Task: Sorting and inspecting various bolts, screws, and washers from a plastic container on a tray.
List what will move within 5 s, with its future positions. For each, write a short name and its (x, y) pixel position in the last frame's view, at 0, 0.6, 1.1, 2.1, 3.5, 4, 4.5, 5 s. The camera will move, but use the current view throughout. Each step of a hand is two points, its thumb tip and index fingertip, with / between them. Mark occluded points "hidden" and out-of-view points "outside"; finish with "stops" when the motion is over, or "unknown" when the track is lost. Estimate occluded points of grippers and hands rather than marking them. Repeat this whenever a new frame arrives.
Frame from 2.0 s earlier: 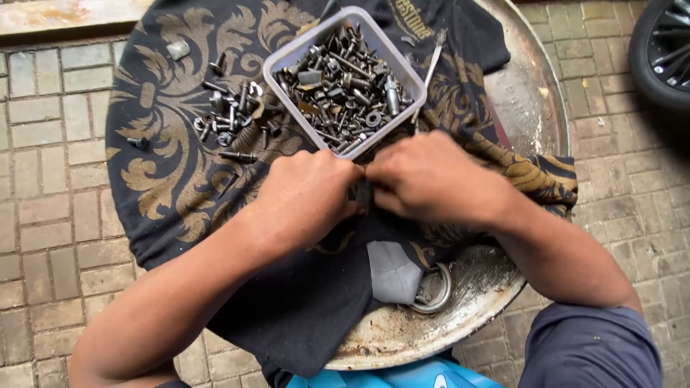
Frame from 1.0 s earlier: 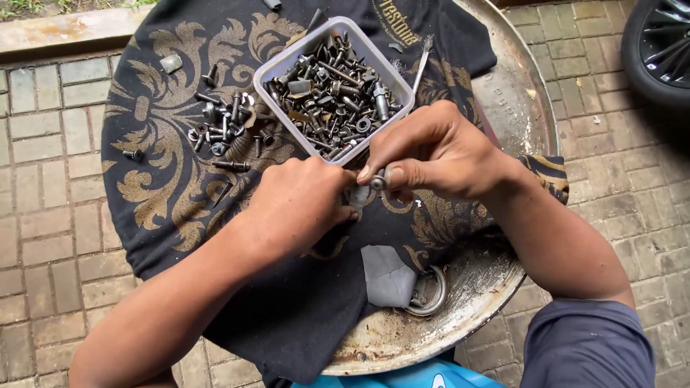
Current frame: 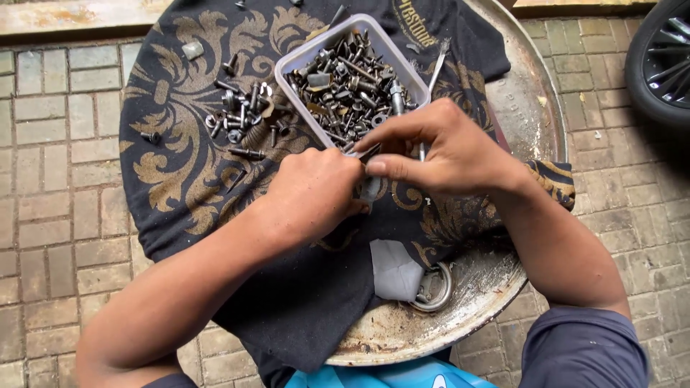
dark round-head bolt: (369, 153) (370, 101) hidden hidden hidden hidden hidden hidden
silver flat-head bolt: hidden hidden hidden hidden hidden (395, 117) (400, 186) (375, 191)
left hand: (361, 209)/(348, 178) (362, 208)/(361, 180) (363, 210)/(356, 182) (365, 210)/(351, 185) (364, 212)/(360, 182) (363, 211)/(369, 174) (363, 210)/(368, 178) (359, 204)/(359, 179)
right hand: (370, 169)/(358, 149) (384, 105)/(370, 92) (373, 112)/(375, 109) (370, 123)/(362, 119) (371, 110)/(373, 104) (390, 126)/(382, 101) (391, 200)/(379, 189) (394, 205)/(391, 194)

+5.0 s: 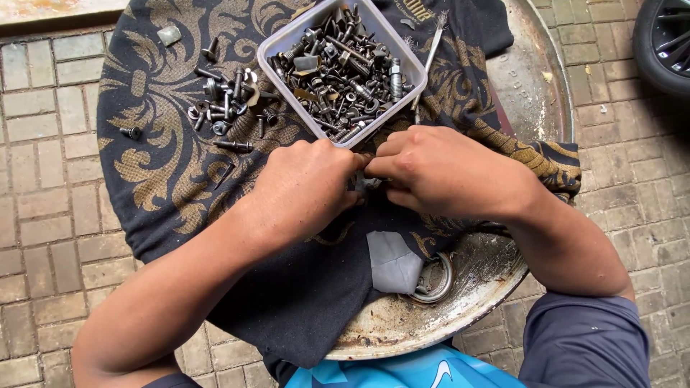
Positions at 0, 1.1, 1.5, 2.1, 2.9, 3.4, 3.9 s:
right hand: (390, 194)/(387, 183) (371, 200)/(384, 192) (373, 172)/(390, 169) (368, 195)/(376, 185) (369, 178)/(382, 173) (368, 199)/(378, 191) (371, 203)/(381, 192)

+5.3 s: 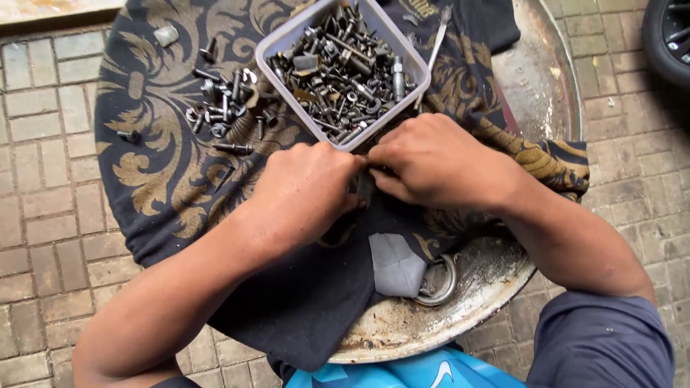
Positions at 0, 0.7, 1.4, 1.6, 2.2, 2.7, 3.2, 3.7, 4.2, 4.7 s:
right hand: (374, 178)/(394, 173) (370, 187)/(392, 182) (372, 194)/(385, 190) (370, 193)/(385, 188) (373, 181)/(384, 176) (375, 196)/(387, 185) (373, 183)/(389, 182) (371, 190)/(382, 185) (375, 197)/(384, 185) (383, 146)/(387, 153)

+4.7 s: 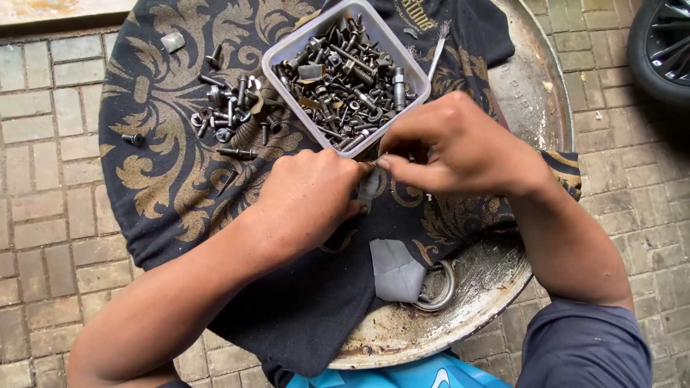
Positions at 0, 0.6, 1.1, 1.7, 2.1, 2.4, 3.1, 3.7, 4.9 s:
silver flat-head bolt: (372, 164) (394, 134) (359, 192) (357, 207) (353, 199) (348, 224) (360, 224) (399, 166) hidden
left hand: (359, 207)/(354, 178) (362, 209)/(360, 174) (359, 198)/(349, 183) (354, 204)/(347, 182) (353, 193)/(354, 187) (353, 188)/(366, 179) (351, 193)/(354, 182) (364, 211)/(372, 170) (367, 209)/(365, 175)
right hand: (387, 154)/(390, 161) (404, 120)/(393, 142) (365, 193)/(359, 190) (367, 205)/(382, 212) (358, 201)/(367, 199) (352, 231)/(354, 220) (368, 226)/(366, 216) (420, 158)/(394, 161) (396, 87)/(379, 69)

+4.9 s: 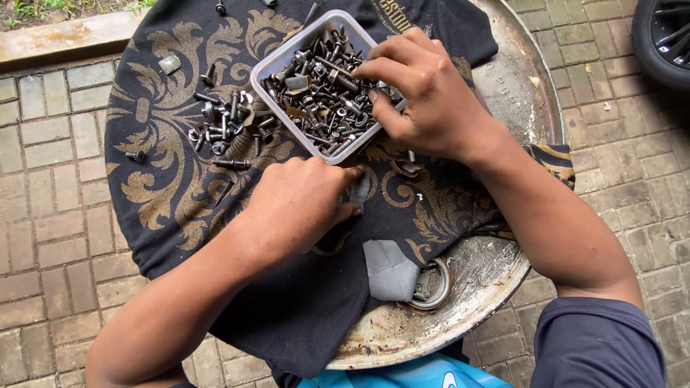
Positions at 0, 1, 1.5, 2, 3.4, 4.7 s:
round socket-head bolt: hidden hidden hidden (366, 80) (400, 87) (362, 187)
right hand: (375, 92)/(357, 75) (401, 82)/(363, 49) (391, 79)/(359, 61) (380, 76)/(367, 50) (410, 76)/(404, 19) (368, 192)/(379, 184)

